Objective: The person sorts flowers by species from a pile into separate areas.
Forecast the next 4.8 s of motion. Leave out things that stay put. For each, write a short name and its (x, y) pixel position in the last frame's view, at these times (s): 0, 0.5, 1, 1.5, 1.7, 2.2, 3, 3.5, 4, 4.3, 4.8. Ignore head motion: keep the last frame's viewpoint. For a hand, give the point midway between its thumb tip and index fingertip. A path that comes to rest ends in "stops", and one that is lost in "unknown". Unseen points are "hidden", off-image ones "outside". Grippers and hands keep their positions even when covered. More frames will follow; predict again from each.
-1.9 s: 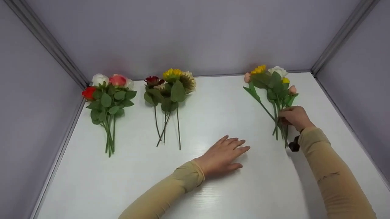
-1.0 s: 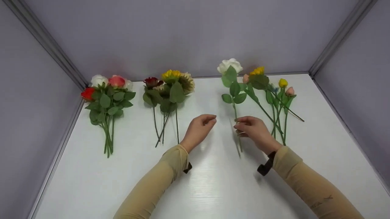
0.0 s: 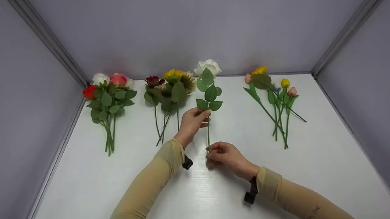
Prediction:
white rose: (209, 105) (212, 104) (213, 105) (205, 101) (176, 93) (114, 99) (118, 103) stops
left hand: (210, 111) (214, 117) (214, 119) (204, 114) (178, 108) (123, 112) (124, 116) (122, 108) (189, 114) (229, 142) unknown
right hand: (208, 151) (211, 151) (210, 152) (206, 147) (205, 141) (193, 138) (196, 141) (205, 137) (265, 107) (294, 108) (278, 114)

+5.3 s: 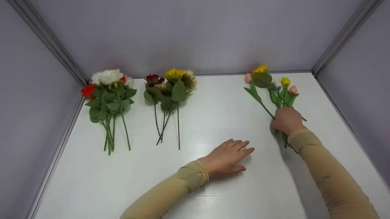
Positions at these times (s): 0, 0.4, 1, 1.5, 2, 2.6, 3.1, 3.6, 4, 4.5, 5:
pink tulip: (261, 103) (251, 107) (228, 114) (209, 111) (207, 109) (207, 109) (211, 109) (216, 109) (217, 106) (216, 106) (213, 106)
left hand: (249, 157) (247, 156) (230, 134) (214, 116) (210, 115) (210, 117) (213, 119) (218, 116) (218, 112) (210, 125) (216, 141)
right hand: (277, 122) (268, 123) (241, 132) (217, 139) (210, 143) (210, 144) (214, 140) (225, 138) (220, 140) (219, 130) (233, 122)

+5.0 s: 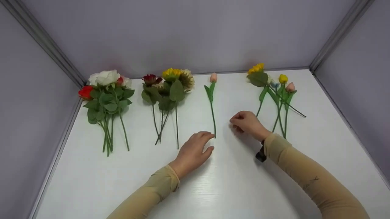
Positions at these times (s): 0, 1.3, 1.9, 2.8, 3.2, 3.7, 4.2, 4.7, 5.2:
yellow sunflower: (268, 86) (268, 86) (268, 86) (261, 90) (259, 90) (255, 73) (209, 86) (191, 94) (188, 95)
cream white tulip: (261, 103) (262, 106) (268, 98) (254, 111) stops
left hand: (215, 140) (237, 151) (235, 146) (234, 150) (236, 150) (229, 138) (209, 110) (197, 115) (192, 117)
right hand: (231, 120) (259, 108) (267, 95) (295, 107) (292, 111) (277, 109) (222, 131) (203, 141) (195, 142)

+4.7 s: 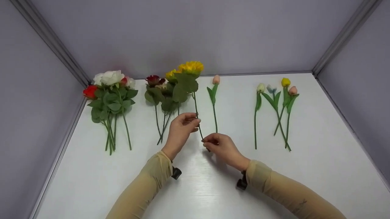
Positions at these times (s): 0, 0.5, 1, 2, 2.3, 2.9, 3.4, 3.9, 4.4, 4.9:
yellow sunflower: (194, 95) (191, 96) (153, 94) (159, 100) stops
cream white tulip: (255, 113) (255, 113) (255, 113) (255, 113) (255, 113) (255, 113) (256, 114) (256, 113) (237, 104) (230, 104)
left hand: (199, 116) (194, 118) (157, 111) (160, 112) (156, 107) (209, 119) (244, 156) (242, 150) (230, 136) (224, 141)
right hand: (204, 142) (197, 143) (187, 137) (189, 135) (199, 130) (252, 109) (258, 115) (256, 111) (235, 104) (227, 109)

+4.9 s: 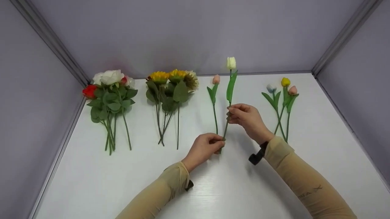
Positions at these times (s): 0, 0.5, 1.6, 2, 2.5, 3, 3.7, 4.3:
blue and white tulip: (278, 114) (278, 114) (278, 114) (278, 114) (279, 113) (278, 112) (240, 97) (218, 97)
left hand: (225, 140) (221, 139) (217, 141) (233, 147) (259, 160) (258, 159) (229, 132) (223, 136)
right hand: (228, 109) (225, 114) (232, 110) (260, 106) (277, 114) (277, 112) (238, 99) (219, 105)

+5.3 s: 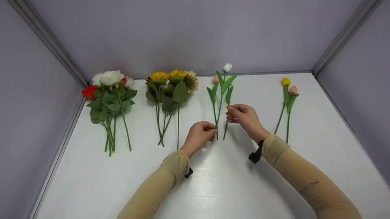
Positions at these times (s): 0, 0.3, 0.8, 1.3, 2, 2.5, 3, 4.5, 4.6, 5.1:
pink tulip: (289, 114) (289, 114) (289, 114) (289, 114) (294, 116) (299, 116) (301, 103) (223, 104) (223, 103) (229, 101)
left hand: (218, 128) (219, 124) (220, 125) (232, 125) (275, 165) (272, 163) (257, 147) (221, 140) stops
right hand: (228, 107) (242, 108) (253, 113) (281, 109) (289, 117) (293, 118) (287, 104) (219, 109) (219, 110) (224, 108)

